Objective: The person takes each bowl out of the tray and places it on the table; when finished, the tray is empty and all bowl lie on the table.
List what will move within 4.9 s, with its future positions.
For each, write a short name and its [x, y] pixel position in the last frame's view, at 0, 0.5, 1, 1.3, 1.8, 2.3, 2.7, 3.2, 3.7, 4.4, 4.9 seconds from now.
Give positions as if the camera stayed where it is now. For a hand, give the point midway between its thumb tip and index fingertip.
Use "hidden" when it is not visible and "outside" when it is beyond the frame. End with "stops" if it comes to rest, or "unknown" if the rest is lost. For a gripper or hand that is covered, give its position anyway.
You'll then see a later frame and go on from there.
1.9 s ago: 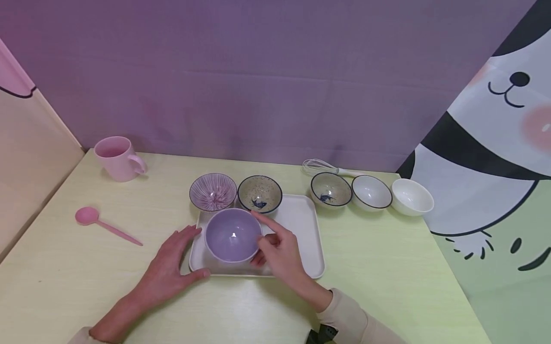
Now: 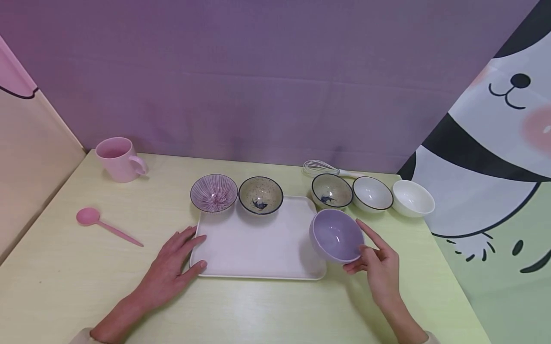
purple bowl: [337, 237] [364, 235] [389, 235] [399, 235] [414, 236] [430, 240] stops
right hand: [367, 232] [394, 233] [419, 234] [428, 237] [441, 240] [457, 247] [463, 249] [462, 247] [465, 246] [461, 244] [434, 232]

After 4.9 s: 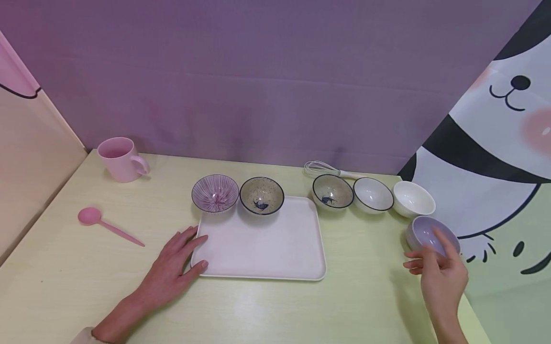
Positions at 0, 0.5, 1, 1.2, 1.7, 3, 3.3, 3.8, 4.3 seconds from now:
right hand: [434, 233] [394, 219] [363, 213] [347, 214] [310, 215] [291, 194] stops

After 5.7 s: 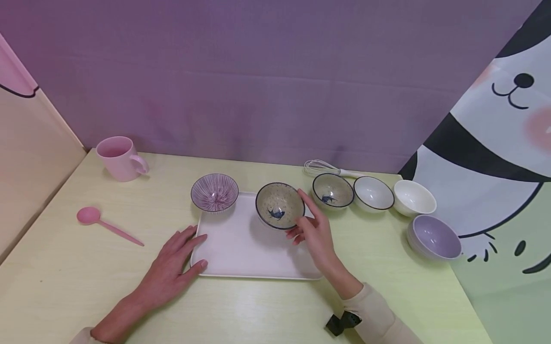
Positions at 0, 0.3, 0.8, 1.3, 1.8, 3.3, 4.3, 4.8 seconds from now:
beige bowl with blue fish pattern: [280, 206] [287, 212] [305, 218] [323, 230] [342, 235] [382, 238] [389, 238] [390, 238]
right hand: [309, 204] [316, 209] [333, 216] [351, 228] [369, 234] [406, 241] [416, 242] [416, 241]

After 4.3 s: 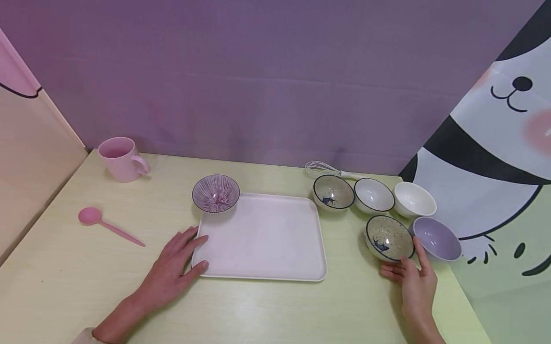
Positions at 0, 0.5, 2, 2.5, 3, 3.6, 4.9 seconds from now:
right hand: [415, 243] [416, 242] [411, 239] [391, 233] [368, 227] [337, 224] [297, 209]

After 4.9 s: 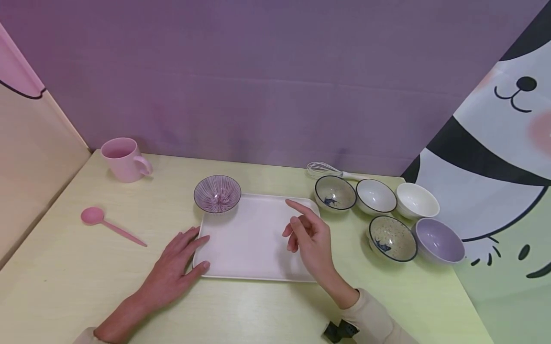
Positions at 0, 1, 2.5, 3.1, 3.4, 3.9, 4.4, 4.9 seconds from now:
purple striped bowl: [217, 194] [217, 194] [217, 194] [217, 195] [217, 195] [218, 195] [222, 190] [233, 190]
right hand: [299, 209] [265, 211] [249, 191] [245, 190] [246, 190] [247, 191] [253, 186] [263, 186]

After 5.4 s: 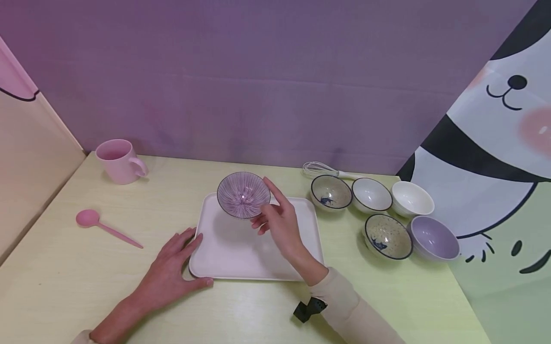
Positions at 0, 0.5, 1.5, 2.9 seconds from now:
purple striped bowl: [244, 195] [259, 203] [295, 218] [337, 234]
right hand: [274, 191] [290, 200] [324, 216] [365, 233]

